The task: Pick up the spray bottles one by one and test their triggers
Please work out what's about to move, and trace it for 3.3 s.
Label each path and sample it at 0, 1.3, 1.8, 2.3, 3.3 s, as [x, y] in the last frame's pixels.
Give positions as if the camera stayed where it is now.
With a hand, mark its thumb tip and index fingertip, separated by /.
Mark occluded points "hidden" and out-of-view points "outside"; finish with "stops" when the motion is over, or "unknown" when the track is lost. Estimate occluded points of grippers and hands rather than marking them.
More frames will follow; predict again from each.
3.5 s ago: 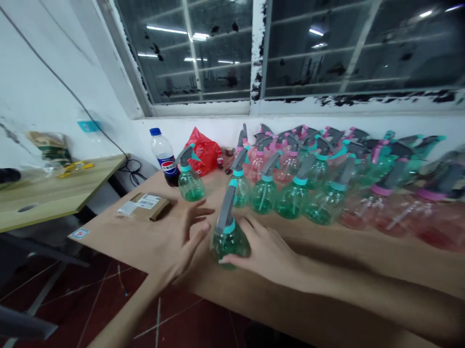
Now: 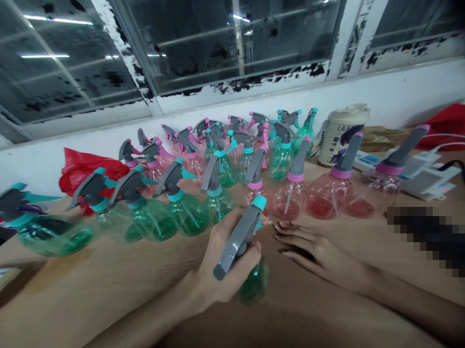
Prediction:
green spray bottle with grey and teal trigger: [249, 267] [252, 262] [249, 263] [249, 261] [248, 257]
left hand: [256, 243]/[260, 236] [260, 243]/[263, 218] [256, 247]/[263, 229] unknown

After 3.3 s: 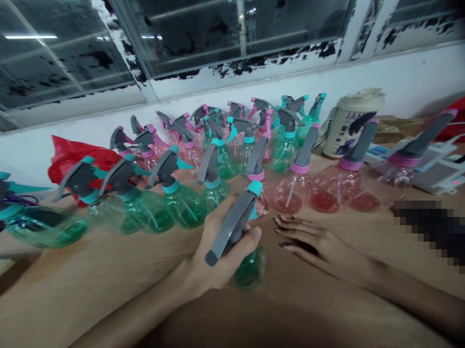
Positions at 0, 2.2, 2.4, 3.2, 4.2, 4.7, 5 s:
green spray bottle with grey and teal trigger: [246, 255] [242, 254] [237, 256] [214, 264] [74, 230] [76, 227] [78, 225]
left hand: [256, 228]/[251, 223] [258, 231]/[255, 212] unknown
right hand: [289, 250]/[274, 237] [290, 250]/[275, 238] [289, 250]/[275, 238] [270, 250]/[260, 238] [62, 244]/[98, 193] [77, 227]/[102, 190] [87, 227]/[114, 201]

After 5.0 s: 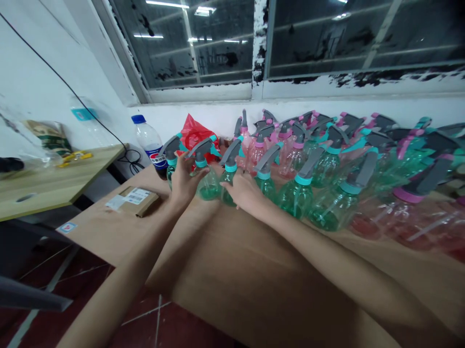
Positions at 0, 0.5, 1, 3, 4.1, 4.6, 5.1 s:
green spray bottle with grey and teal trigger: [230, 185] [227, 195] [245, 266] hidden outside outside [459, 274]
right hand: [220, 182]/[232, 169] [219, 196]/[229, 185] [235, 281]/[245, 236] [424, 287]/[396, 261] [427, 288]/[397, 262] stops

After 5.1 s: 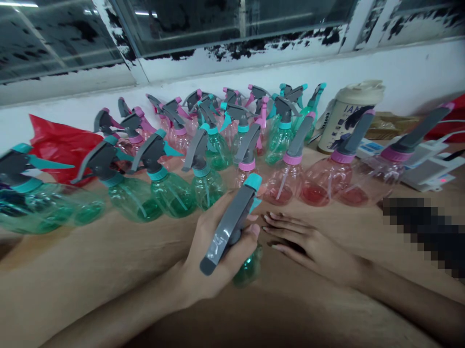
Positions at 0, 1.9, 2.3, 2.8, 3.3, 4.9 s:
left hand: [255, 226]/[259, 217] [249, 235]/[257, 228] [250, 234]/[261, 228] [248, 232]/[255, 209] [251, 231]/[256, 211] unknown

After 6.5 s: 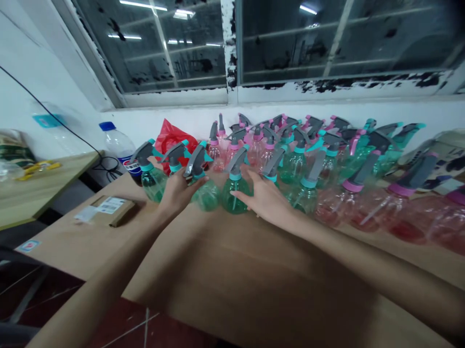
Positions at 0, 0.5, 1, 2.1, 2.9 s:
green spray bottle with grey and teal trigger: [205, 189] [208, 186] [209, 181] stops
green spray bottle with grey and teal trigger: [236, 191] [236, 191] [235, 209] [348, 262] [358, 254]
right hand: [235, 192]/[243, 167] [227, 188]/[239, 170] [228, 212]/[242, 193] [364, 283]/[351, 237] [362, 261]/[347, 240]

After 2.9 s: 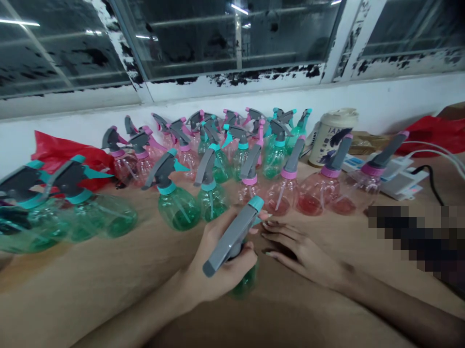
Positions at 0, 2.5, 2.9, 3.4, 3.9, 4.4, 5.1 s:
green spray bottle with grey and teal trigger: [242, 268] hidden [234, 257] stops

